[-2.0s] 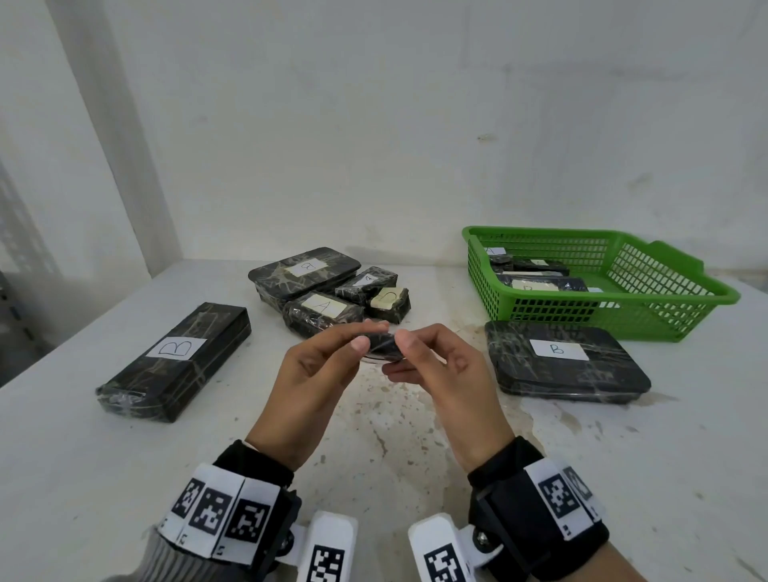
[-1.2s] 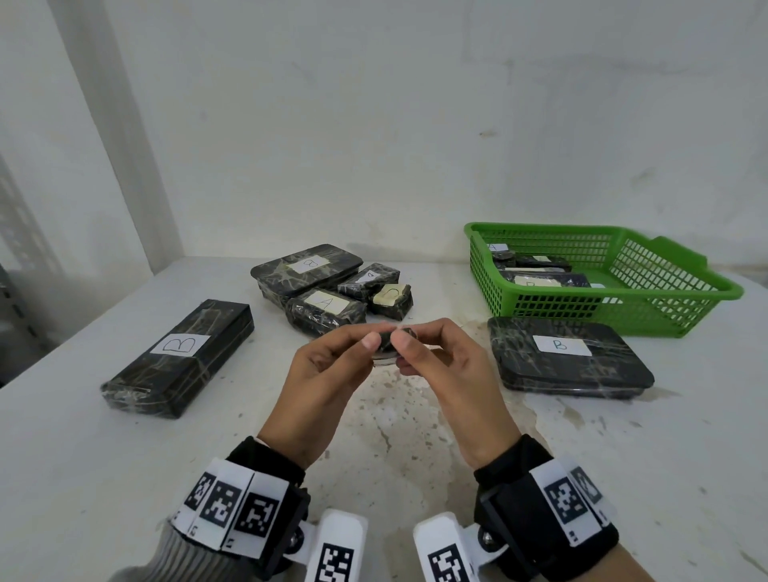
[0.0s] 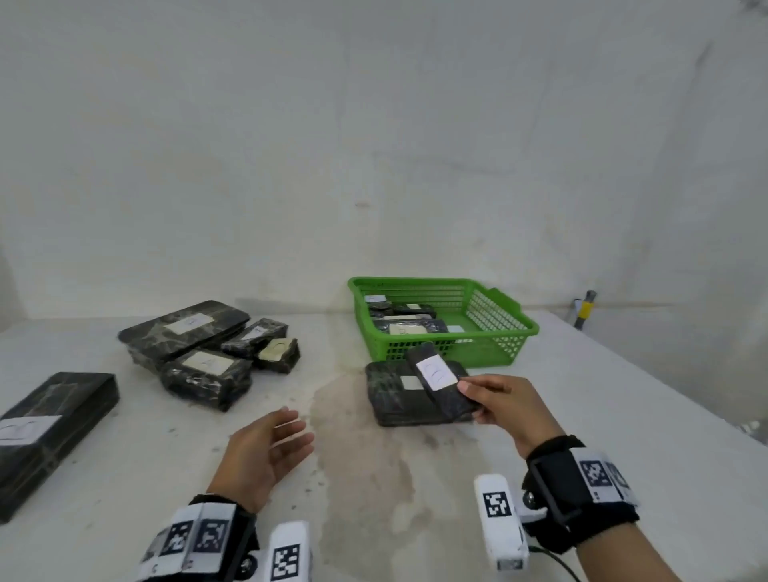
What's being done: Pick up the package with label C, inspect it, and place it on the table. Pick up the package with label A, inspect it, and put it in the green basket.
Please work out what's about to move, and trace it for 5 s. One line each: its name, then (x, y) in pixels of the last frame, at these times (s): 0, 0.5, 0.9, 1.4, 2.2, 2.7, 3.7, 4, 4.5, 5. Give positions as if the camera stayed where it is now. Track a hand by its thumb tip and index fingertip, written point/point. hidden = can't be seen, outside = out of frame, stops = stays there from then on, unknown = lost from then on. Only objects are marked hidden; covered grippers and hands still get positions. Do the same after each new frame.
slim flat black package with white label: (440, 379) (497, 385) (486, 389) stops
black wrapped package with cream label A: (206, 377) (206, 377) (206, 377) (206, 377) (206, 377) (216, 374) (268, 376) (258, 378) stops
left hand: (289, 412)/(302, 419) (282, 424)/(299, 427) (283, 420)/(300, 422) (281, 423)/(299, 425) (174, 373)/(168, 384) (198, 371)/(169, 375) (236, 359)/(241, 339) (236, 361)/(236, 350) (235, 356)/(234, 359) (240, 362)/(234, 365)
right hand: (462, 387)/(458, 383) (512, 391)/(510, 393) (493, 394)/(504, 400) (491, 387)/(510, 402) (263, 384)/(274, 389) (248, 373)/(252, 379) (305, 369)/(279, 358) (295, 357)/(278, 364) (292, 351)/(278, 366) (278, 356)/(277, 372)

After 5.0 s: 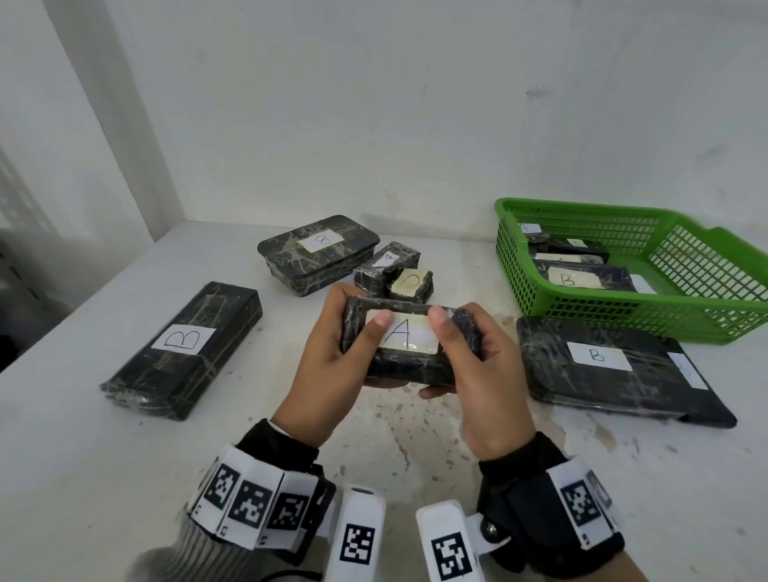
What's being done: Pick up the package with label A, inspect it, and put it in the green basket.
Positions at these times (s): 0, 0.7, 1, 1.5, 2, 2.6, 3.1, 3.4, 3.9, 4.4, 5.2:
black wrapped package with cream label A: (409, 341) (413, 343) (410, 335) (404, 323) (403, 317) (411, 310) (400, 320) (399, 321) (408, 328) (410, 336) (411, 347)
left hand: (387, 312)/(380, 313) (385, 312)/(382, 316) (388, 321)/(383, 304) (382, 333)/(375, 287) (381, 334)/(370, 283) (381, 313)/(375, 279) (373, 307)/(377, 303) (358, 303)/(371, 304) (381, 303)/(378, 325) (387, 316)/(382, 328) (404, 324)/(383, 335)
right hand: (437, 313)/(429, 328) (447, 308)/(440, 339) (451, 306)/(437, 331) (439, 319)/(437, 288) (432, 328)/(439, 280) (470, 288)/(433, 286) (457, 301)/(430, 288) (453, 308)/(426, 296) (464, 305)/(432, 313) (446, 312)/(432, 319) (427, 326)/(429, 327)

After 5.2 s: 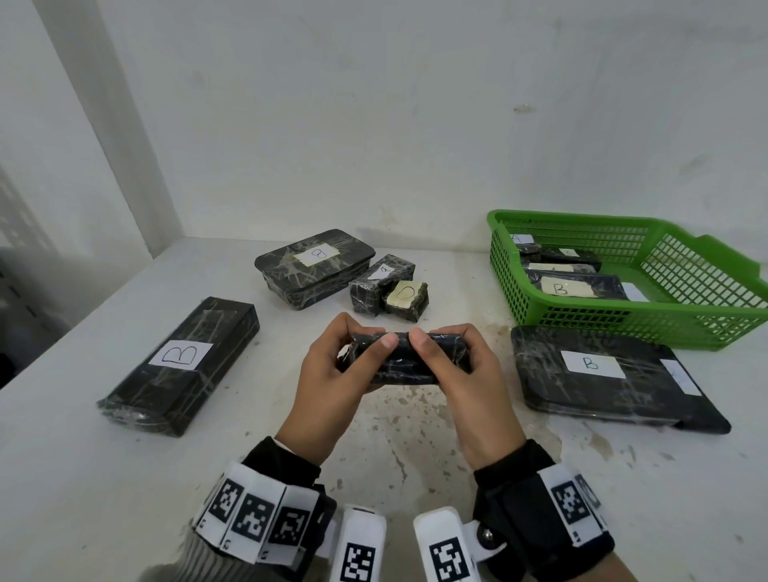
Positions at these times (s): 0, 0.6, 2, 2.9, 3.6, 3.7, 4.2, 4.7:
black wrapped package with cream label A: (404, 359) (401, 334) (392, 339) (405, 360) (409, 361) (415, 357) (414, 342) (400, 328)
left hand: (397, 336)/(378, 347) (381, 326)/(374, 321) (352, 321)/(367, 308) (378, 326)/(372, 349) (392, 337)/(389, 342) (394, 347)/(395, 336) (392, 359)/(387, 307) (371, 348)/(371, 295)
right hand: (420, 338)/(423, 339) (434, 326)/(425, 309) (431, 325)/(424, 306) (434, 322)/(430, 340) (416, 335)/(429, 337) (421, 333)/(434, 335) (430, 329)/(435, 314) (435, 330)/(433, 297)

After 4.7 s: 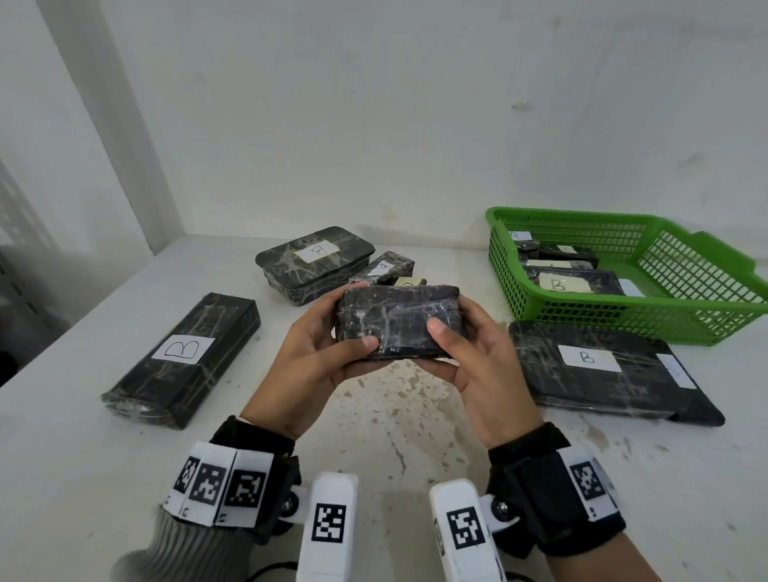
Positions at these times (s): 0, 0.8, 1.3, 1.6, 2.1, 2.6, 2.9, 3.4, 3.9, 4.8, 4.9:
black wrapped package with cream label A: (400, 322) (401, 319) (403, 328) (400, 334) (404, 344) (404, 351) (402, 350) (403, 344) (404, 339) (401, 335) (393, 323)
left hand: (371, 341)/(371, 289) (362, 335)/(366, 299) (374, 327)/(383, 299) (365, 326)/(378, 309) (379, 324)/(383, 315) (382, 330)/(386, 328) (385, 336)/(382, 333) (379, 343)/(383, 335) (383, 345)/(384, 326) (374, 325)/(381, 316) (360, 313)/(371, 311)
right hand: (433, 323)/(432, 291) (450, 312)/(446, 275) (443, 315)/(425, 302) (442, 313)/(426, 313) (436, 316)/(428, 329) (417, 328)/(429, 347) (413, 330)/(421, 343) (413, 334)/(421, 333) (417, 326)/(423, 328) (454, 302)/(438, 311) (482, 287)/(438, 291)

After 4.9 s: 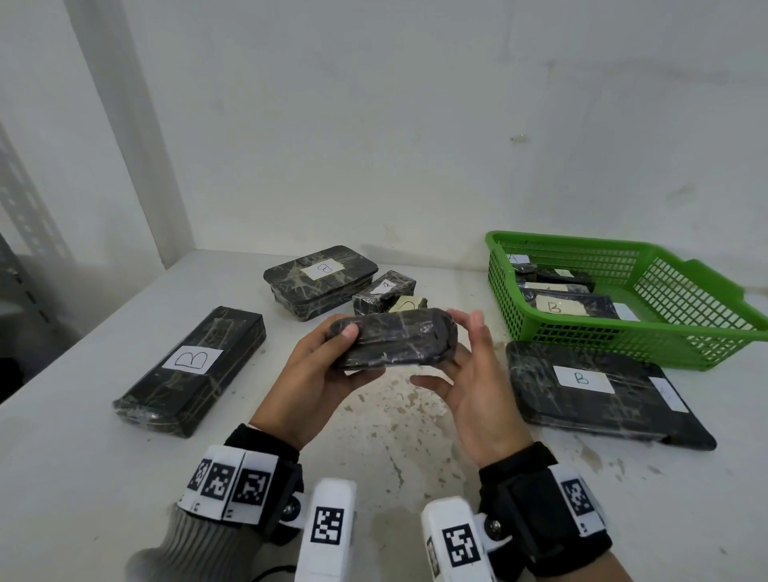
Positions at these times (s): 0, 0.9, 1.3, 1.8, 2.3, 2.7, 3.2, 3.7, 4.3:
black wrapped package with cream label A: (394, 338) (405, 357) (409, 360) (408, 359) (398, 361) stops
left hand: (363, 328)/(373, 327) (396, 354)/(398, 333) (398, 365)/(401, 338) (397, 365)/(397, 343) (390, 351)/(383, 353) (385, 340)/(383, 347) (379, 338)/(379, 343) (389, 362)/(387, 345) (386, 374)/(381, 311)
right hand: (477, 307)/(437, 310) (425, 330)/(403, 332) (433, 326)/(407, 339) (433, 335)/(409, 335) (414, 345)/(399, 339) (411, 346)/(402, 336) (395, 355)/(402, 336) (408, 342)/(401, 339) (419, 354)/(422, 320)

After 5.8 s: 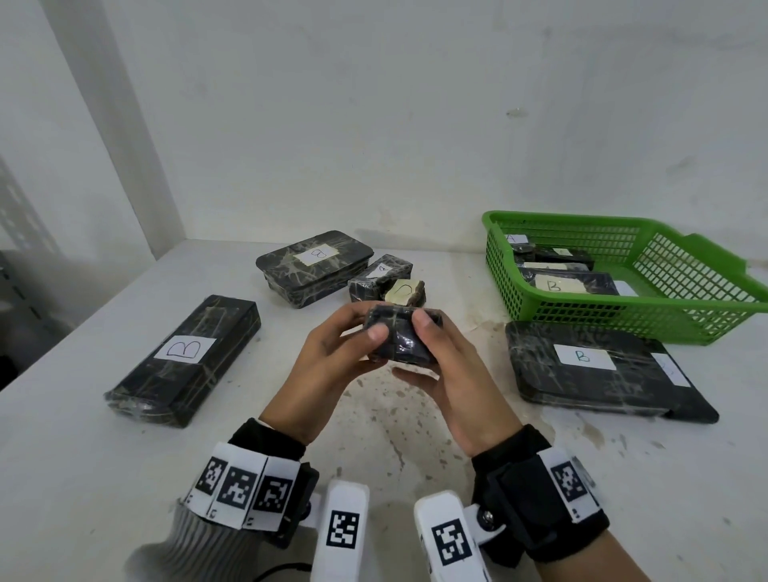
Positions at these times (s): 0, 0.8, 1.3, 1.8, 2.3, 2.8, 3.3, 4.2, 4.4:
black wrapped package with cream label A: (402, 335) (401, 340) (417, 340) (407, 330) (399, 328) (417, 335) (389, 308) (598, 222) (641, 198)
left hand: (384, 332)/(392, 312) (374, 319)/(392, 323) (393, 341)/(398, 322) (387, 337)/(393, 316) (369, 314)/(386, 314) (396, 344)/(399, 323) (332, 290)/(381, 294) (513, 249)/(518, 255) (524, 257)/(500, 244)
right hand: (418, 316)/(393, 311) (431, 306)/(395, 313) (422, 307)/(402, 316) (413, 321)/(399, 309) (396, 327)/(393, 308) (411, 321)/(400, 307) (424, 327)/(421, 304) (641, 215)/(639, 217) (676, 186)/(681, 194)

